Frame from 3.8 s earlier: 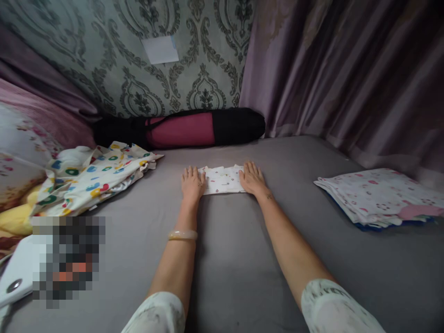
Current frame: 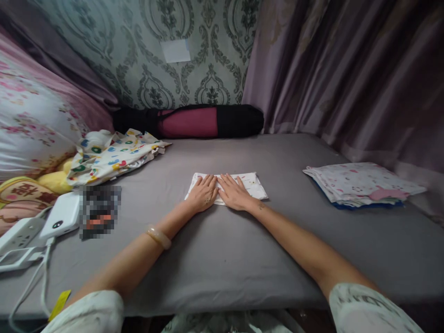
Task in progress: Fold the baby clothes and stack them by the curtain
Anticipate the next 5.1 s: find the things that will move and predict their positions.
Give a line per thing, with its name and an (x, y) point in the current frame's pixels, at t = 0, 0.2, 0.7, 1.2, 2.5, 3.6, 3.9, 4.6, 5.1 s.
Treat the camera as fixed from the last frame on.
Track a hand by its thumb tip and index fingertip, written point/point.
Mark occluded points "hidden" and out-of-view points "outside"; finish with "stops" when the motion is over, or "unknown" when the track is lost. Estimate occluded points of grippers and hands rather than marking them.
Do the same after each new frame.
left hand: (218, 189)/(216, 178) (218, 190)/(214, 178) (212, 186)/(208, 176) (203, 187)/(203, 177) (190, 181)/(193, 174) (191, 181)/(194, 174) (205, 192)/(208, 182) (199, 188)/(197, 178) (204, 186)/(195, 188)
right hand: (220, 190)/(219, 178) (228, 190)/(228, 176) (236, 187)/(239, 175) (245, 186)/(249, 175) (211, 184)/(213, 174) (195, 183)/(195, 172) (209, 186)/(211, 176) (259, 178)/(255, 177) (254, 184)/(260, 192)

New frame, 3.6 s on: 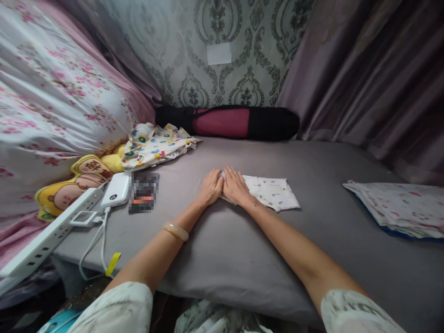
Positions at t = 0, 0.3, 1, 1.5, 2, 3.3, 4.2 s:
white baby top with small print: (255, 191) (255, 191) (257, 192) (258, 192) (262, 191) outside outside
left hand: (222, 177)/(224, 172) (234, 191)/(236, 181) (227, 185)/(226, 176) (233, 185)/(223, 186) (236, 178)/(229, 179) (430, 186)/(412, 189) (401, 198)/(385, 198)
right hand: (225, 180)/(225, 169) (238, 185)/(239, 176) (290, 185)/(285, 183) (285, 190)/(290, 199) (283, 194)/(286, 196) outside outside

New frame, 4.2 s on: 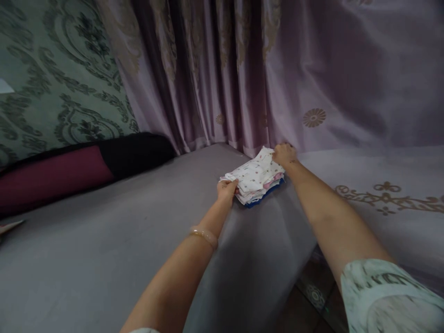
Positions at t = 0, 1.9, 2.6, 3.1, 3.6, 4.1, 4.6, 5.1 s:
white baby top with small print: (254, 172) (192, 197) stops
baby shirt with colorful letters: outside outside outside outside outside outside (74, 226) (88, 225)
left hand: (240, 178)/(236, 182) (58, 275)/(73, 261) outside unknown

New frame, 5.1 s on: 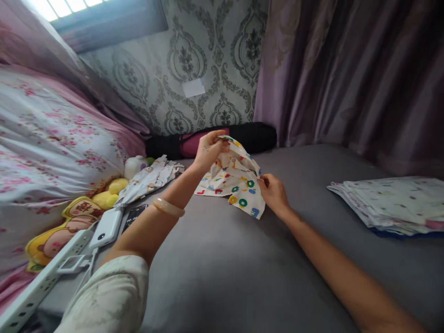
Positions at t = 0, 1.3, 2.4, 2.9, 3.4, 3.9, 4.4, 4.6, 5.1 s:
baby shirt with colorful letters: (231, 178) (252, 194) (238, 178) (228, 148) (262, 158) (244, 168) (235, 166) (229, 195) (236, 241)
left hand: (225, 142)/(227, 133) (230, 181)/(230, 177) (187, 138)/(185, 135) (202, 109)/(198, 114) (218, 124)/(215, 125) (207, 97)/(207, 106) (80, 71)/(97, 76) unknown
right hand: (259, 179)/(258, 180) (283, 176)/(283, 178) (291, 120)/(284, 127) (266, 106)/(266, 111) (275, 94)/(274, 110) (279, 91)/(278, 100) unknown

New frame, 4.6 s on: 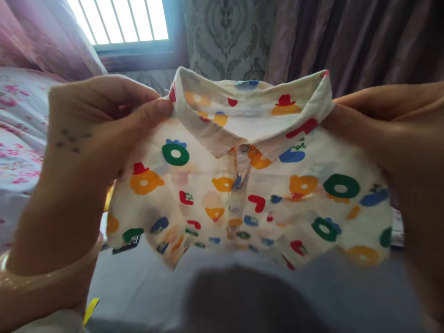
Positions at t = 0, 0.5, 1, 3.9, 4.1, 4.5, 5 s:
baby shirt with colorful letters: (239, 194) (234, 244) (236, 247) (237, 237) (238, 238) (238, 234) (236, 234)
left hand: (173, 102)/(168, 108) (211, 180)/(211, 183) (216, 190)/(217, 192) (212, 189)/(211, 188) (223, 188)/(222, 189) (222, 185)/(222, 186) (211, 186)/(206, 190)
right hand: (339, 119)/(323, 106) (253, 182)/(252, 185) (251, 193)/(253, 195) (267, 190)/(266, 192) (248, 188)/(248, 189) (249, 186)/(249, 186) (258, 188)/(264, 193)

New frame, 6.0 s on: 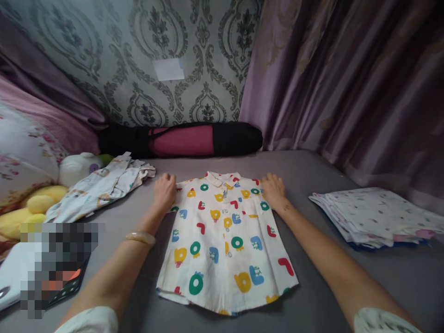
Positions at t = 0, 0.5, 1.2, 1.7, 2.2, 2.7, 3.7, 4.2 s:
left hand: (177, 183)/(178, 180) (197, 180)/(201, 180) (178, 200)/(173, 195) (168, 254)/(165, 261) (173, 261)/(163, 271) (169, 255)/(164, 263) (200, 253)/(202, 239) (219, 259)/(213, 233)
right hand: (265, 184)/(262, 181) (246, 178)/(244, 180) (251, 208)/(248, 196) (274, 255)/(271, 232) (281, 255)/(277, 240) (281, 256)/(275, 250) (248, 253)/(241, 237) (233, 205)/(236, 193)

